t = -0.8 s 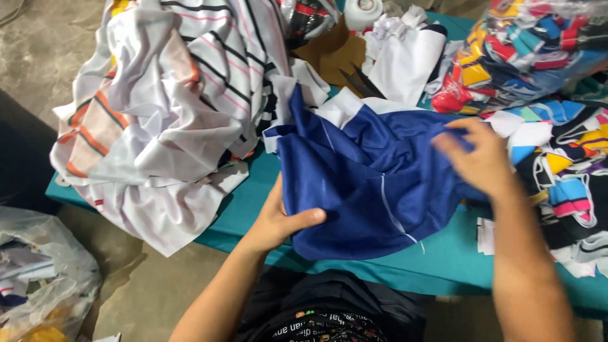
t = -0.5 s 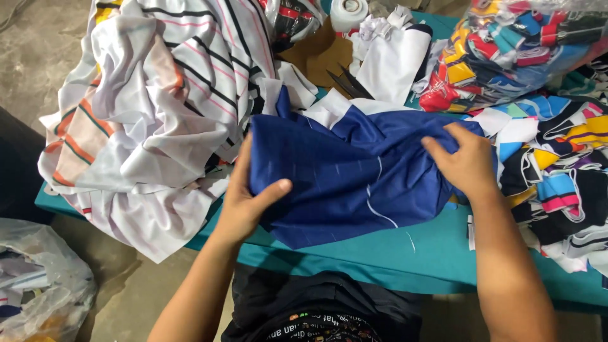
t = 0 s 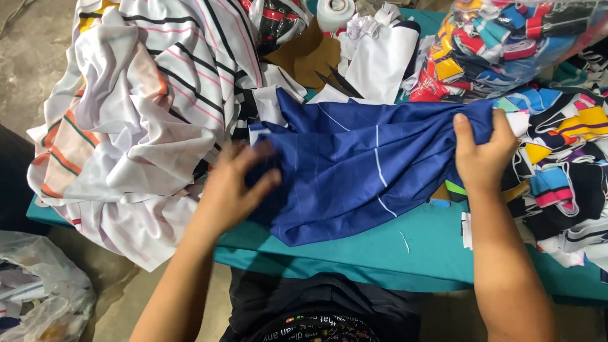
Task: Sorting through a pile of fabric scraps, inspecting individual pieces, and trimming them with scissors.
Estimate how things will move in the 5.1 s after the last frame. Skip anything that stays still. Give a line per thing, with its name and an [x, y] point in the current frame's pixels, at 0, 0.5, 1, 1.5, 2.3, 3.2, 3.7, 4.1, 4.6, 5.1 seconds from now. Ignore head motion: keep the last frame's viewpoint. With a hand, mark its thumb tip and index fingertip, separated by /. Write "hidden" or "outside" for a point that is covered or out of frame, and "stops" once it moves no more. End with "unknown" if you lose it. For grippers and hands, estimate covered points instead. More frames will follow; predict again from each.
blue fabric piece with white trim: [356, 166] [350, 170] [349, 168] [350, 168] [340, 177] [326, 152] [326, 152] [329, 149] [329, 154] [332, 158]
large black scissors: [339, 84] [339, 84] [339, 84] [339, 84] [339, 84] [392, 129] [388, 129] [402, 111] [483, 93] [481, 105]
left hand: [278, 177]/[274, 149] [368, 130]/[371, 108] [356, 123]/[345, 119] [348, 114]/[347, 109] [375, 162]/[374, 84] [306, 84]/[315, 71] [308, 91]/[318, 76] [308, 92]/[318, 76] [312, 92]/[319, 84] [328, 104]/[339, 91]
right hand: [462, 116]/[472, 115] [432, 122]/[445, 121] [449, 113]/[467, 102] [451, 120]/[463, 122] [420, 146]/[407, 127] [393, 149]/[405, 122] [400, 152]/[406, 145] [407, 143]/[415, 148] [470, 127]/[479, 127] [487, 140]/[489, 144]

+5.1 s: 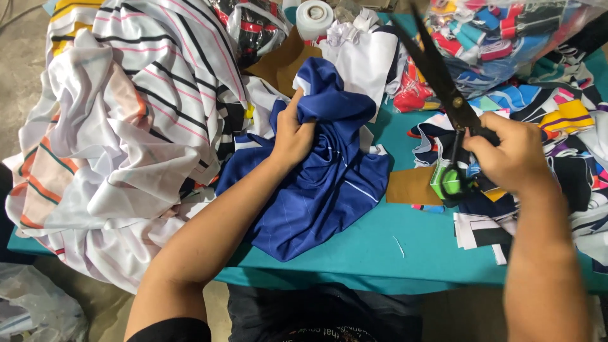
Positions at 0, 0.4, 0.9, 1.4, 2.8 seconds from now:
blue fabric piece with white trim: [318, 166] [321, 176] [325, 189] [336, 172] [332, 178]
large black scissors: [458, 106] [464, 143] [451, 156] stops
left hand: [311, 113]/[320, 99] [325, 147]/[348, 122] [331, 168]/[358, 144] [349, 141]/[339, 104] [367, 155]/[350, 125]
right hand: [469, 139]/[471, 142] [492, 169]/[508, 179] [459, 158]/[448, 117] [440, 104]/[426, 103] [392, 136]/[396, 132]

